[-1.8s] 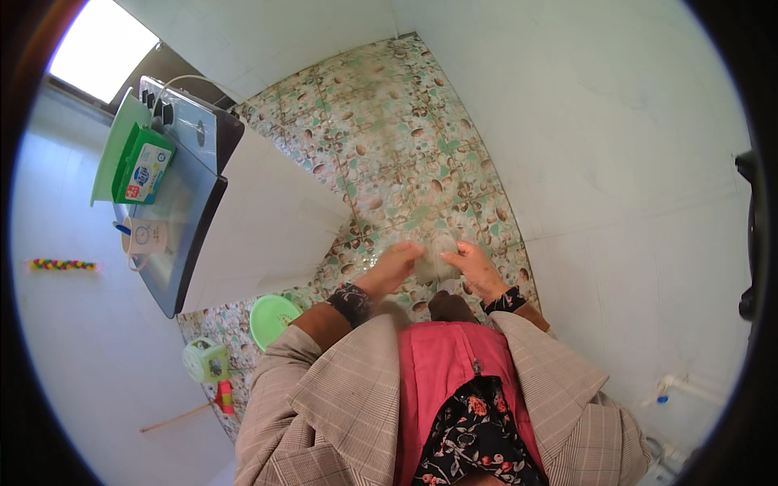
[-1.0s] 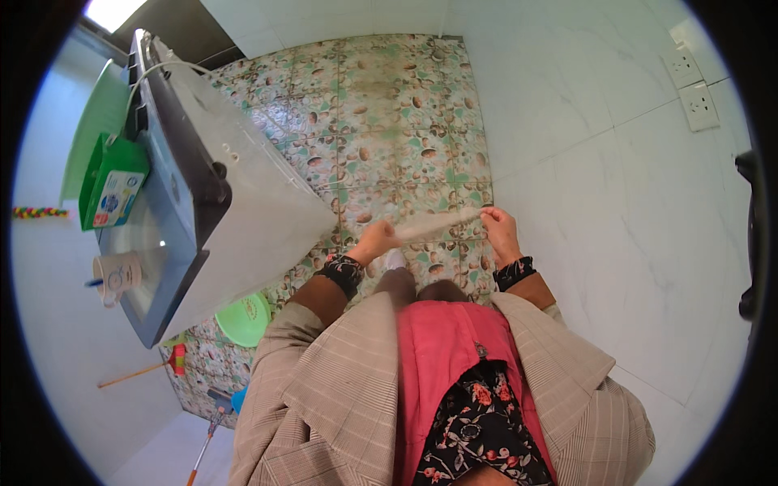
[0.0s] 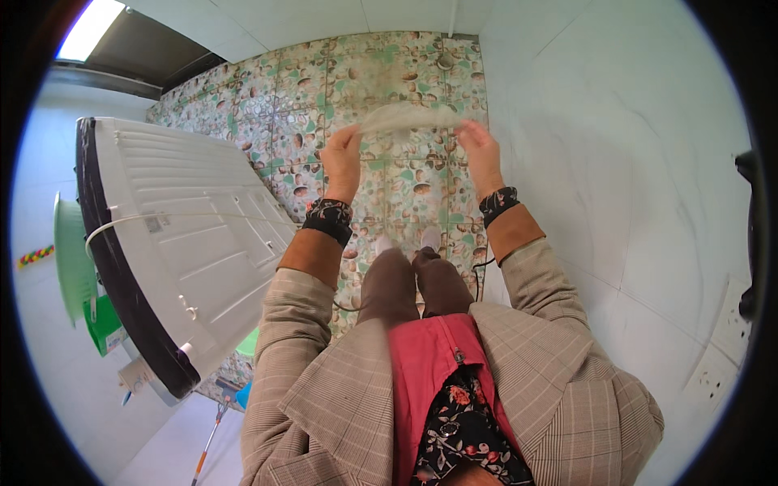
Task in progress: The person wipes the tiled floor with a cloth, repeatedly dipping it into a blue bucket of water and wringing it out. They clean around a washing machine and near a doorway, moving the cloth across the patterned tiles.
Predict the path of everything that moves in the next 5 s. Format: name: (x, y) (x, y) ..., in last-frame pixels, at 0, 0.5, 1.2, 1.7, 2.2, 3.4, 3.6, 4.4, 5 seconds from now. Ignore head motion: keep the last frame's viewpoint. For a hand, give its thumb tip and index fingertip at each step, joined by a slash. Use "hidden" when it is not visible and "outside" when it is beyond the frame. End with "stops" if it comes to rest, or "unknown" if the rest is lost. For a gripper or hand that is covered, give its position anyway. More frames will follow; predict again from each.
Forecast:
gray cleaning cloth: (408, 119) (400, 118) (400, 118) (400, 118) (400, 118) (400, 118) (400, 118) (400, 118) (385, 116)
left hand: (360, 139)/(357, 132) (353, 167)/(338, 157) (379, 110)/(377, 89) (414, 112)/(411, 100) (344, 186)/(346, 186) (460, 135)/(468, 128) (506, 119)/(519, 114) (385, 169)/(397, 167) (353, 182)/(357, 180)
right hand: (462, 134)/(461, 124) (461, 162)/(462, 160) (458, 98)/(461, 93) (463, 6)/(456, 11) (509, 207)/(513, 210) (443, 73)/(439, 77) (456, 52)/(454, 62) (396, 93)/(404, 86) (366, 145)/(362, 128)

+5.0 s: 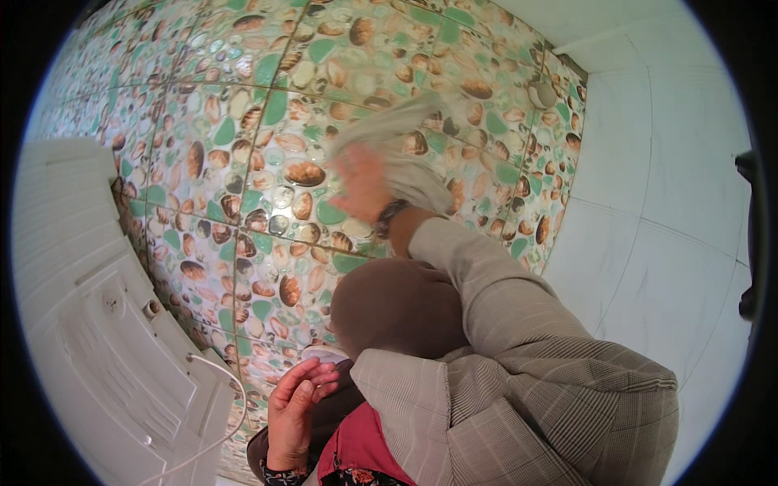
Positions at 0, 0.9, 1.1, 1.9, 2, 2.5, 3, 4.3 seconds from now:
gray cleaning cloth: (395, 152) (500, 118) (365, 81) (484, 80) (460, 66) (264, 285) (515, 126) (543, 176)
left hand: (308, 381)/(313, 359) (309, 352)/(316, 335) (301, 365)/(308, 347) (297, 352)/(307, 334) (296, 359)/(306, 341) (294, 391)/(301, 371) (299, 356)/(303, 334) (299, 326)/(305, 311)
right hand: (335, 197)/(337, 159) (465, 101)/(481, 97) (317, 107)/(320, 89) (456, 71)/(473, 71) (413, 63)/(427, 55) (297, 275)/(279, 289) (499, 162)/(511, 151) (525, 164)/(536, 170)

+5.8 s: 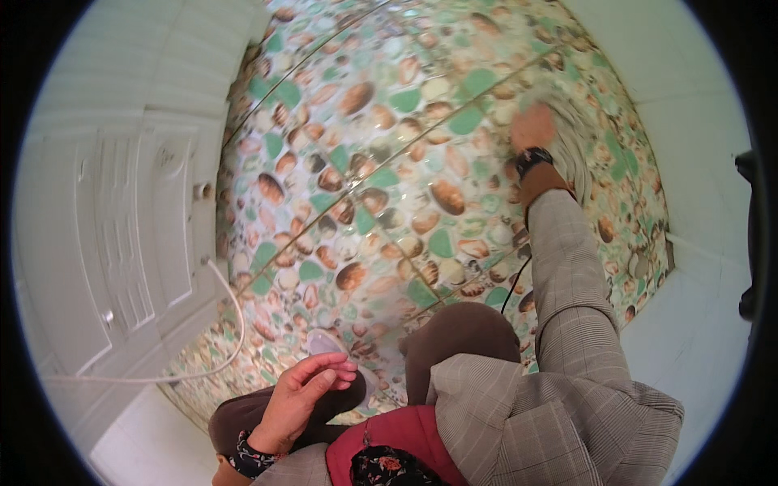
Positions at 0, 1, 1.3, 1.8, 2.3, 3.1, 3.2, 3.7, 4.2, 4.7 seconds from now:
gray cleaning cloth: (556, 134) (589, 214) (465, 197) (404, 228) (404, 217) (465, 370) (465, 370) (465, 370) (472, 361) (311, 274)
left hand: (332, 373)/(344, 358) (357, 399)/(374, 386) (349, 401)/(365, 391) (318, 481)/(336, 472) (277, 431)/(289, 424) (291, 479)/(301, 473) outside/(298, 478) (232, 478)/(242, 473) (259, 424)/(269, 419) (240, 430)/(251, 424)
right hand: (515, 112)/(532, 105) (556, 223)/(571, 221) (409, 231)/(417, 203) (415, 327)/(418, 300) (386, 252)/(403, 229) (438, 399)/(457, 402) (445, 410)/(460, 411) (401, 432)/(419, 436) (463, 393)/(473, 401) (327, 322)/(321, 310)

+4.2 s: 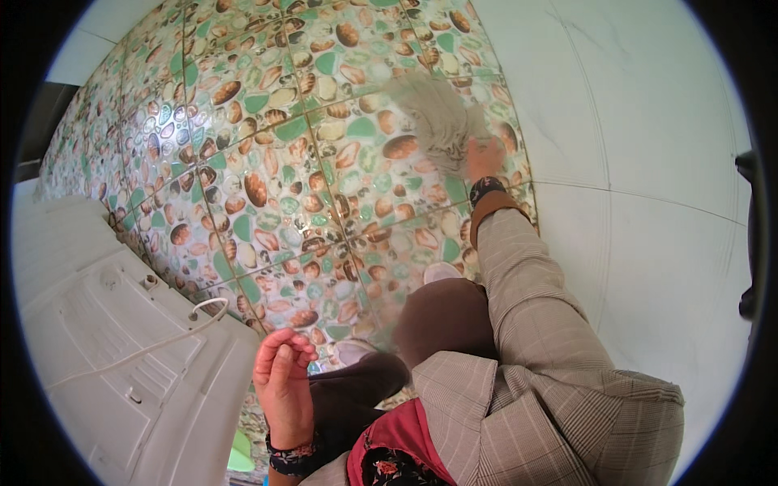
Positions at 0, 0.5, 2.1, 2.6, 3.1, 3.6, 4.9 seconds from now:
gray cleaning cloth: (440, 122) (279, 249) (471, 213) (431, 234) (509, 271) (341, 372) (462, 281)
left hand: (284, 346)/(289, 330) (272, 373)/(273, 354) (329, 363)/(334, 348) (363, 473)/(371, 441) outside (354, 463)/(328, 430) (458, 300)/(465, 279)
right hand: (469, 137)/(493, 134) (318, 249)/(299, 247) (453, 250)/(448, 226) (491, 248)/(449, 227) (552, 332)/(528, 275) outside/(452, 473) (527, 424)/(516, 414)

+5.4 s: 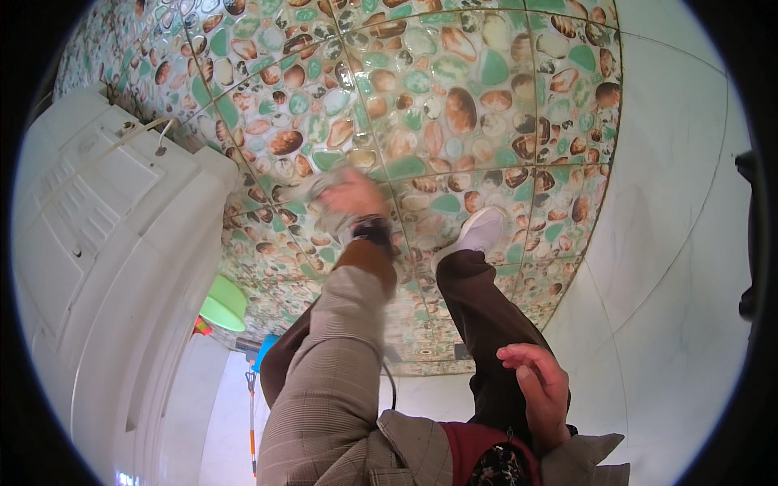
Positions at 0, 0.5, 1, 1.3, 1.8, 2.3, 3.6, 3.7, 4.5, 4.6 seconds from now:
gray cleaning cloth: (334, 194) (368, 22) (564, 156) (493, 127) (340, 166) (406, 167) (509, 142) (565, 169) (368, 266) (371, 286)
left hand: (352, 166)/(330, 181) (396, 28)/(362, 10) (568, 196)/(582, 184) (474, 157)/(496, 135) (370, 169)/(358, 164) (390, 172)/(360, 152) (542, 190)/(544, 165) (563, 221)/(574, 206) (361, 272)/(357, 262) (357, 294)/(356, 284)
right hand: (521, 371)/(510, 351) (533, 367)/(523, 346) (539, 368)/(534, 346) (515, 380)/(509, 358) (476, 385)/(468, 369) (477, 393)/(468, 382) (507, 397)/(501, 384) (511, 398)/(506, 384) (466, 387)/(461, 377) (459, 390)/(456, 376)

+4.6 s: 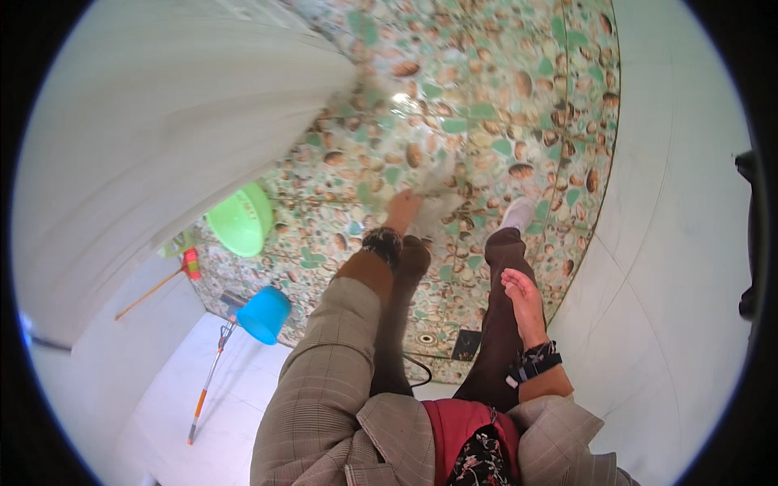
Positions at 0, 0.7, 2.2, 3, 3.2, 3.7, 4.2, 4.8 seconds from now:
gray cleaning cloth: (432, 197) (268, 418) (176, 365) (123, 319) (110, 305) (93, 263) (71, 190) (63, 109)
left hand: (418, 199)/(415, 197) (256, 394)/(266, 373) (192, 370)/(193, 361) (146, 325)/(149, 314) (134, 311)/(137, 302) (103, 269)/(107, 260) (85, 221)/(91, 213) (67, 148)/(72, 142)
right hand: (508, 284)/(505, 270) (261, 421)/(260, 381) (163, 360)/(164, 349) (122, 315)/(122, 303) (111, 301)/(110, 292) (94, 257)/(93, 249) (73, 185)/(75, 177) (66, 100)/(68, 94)

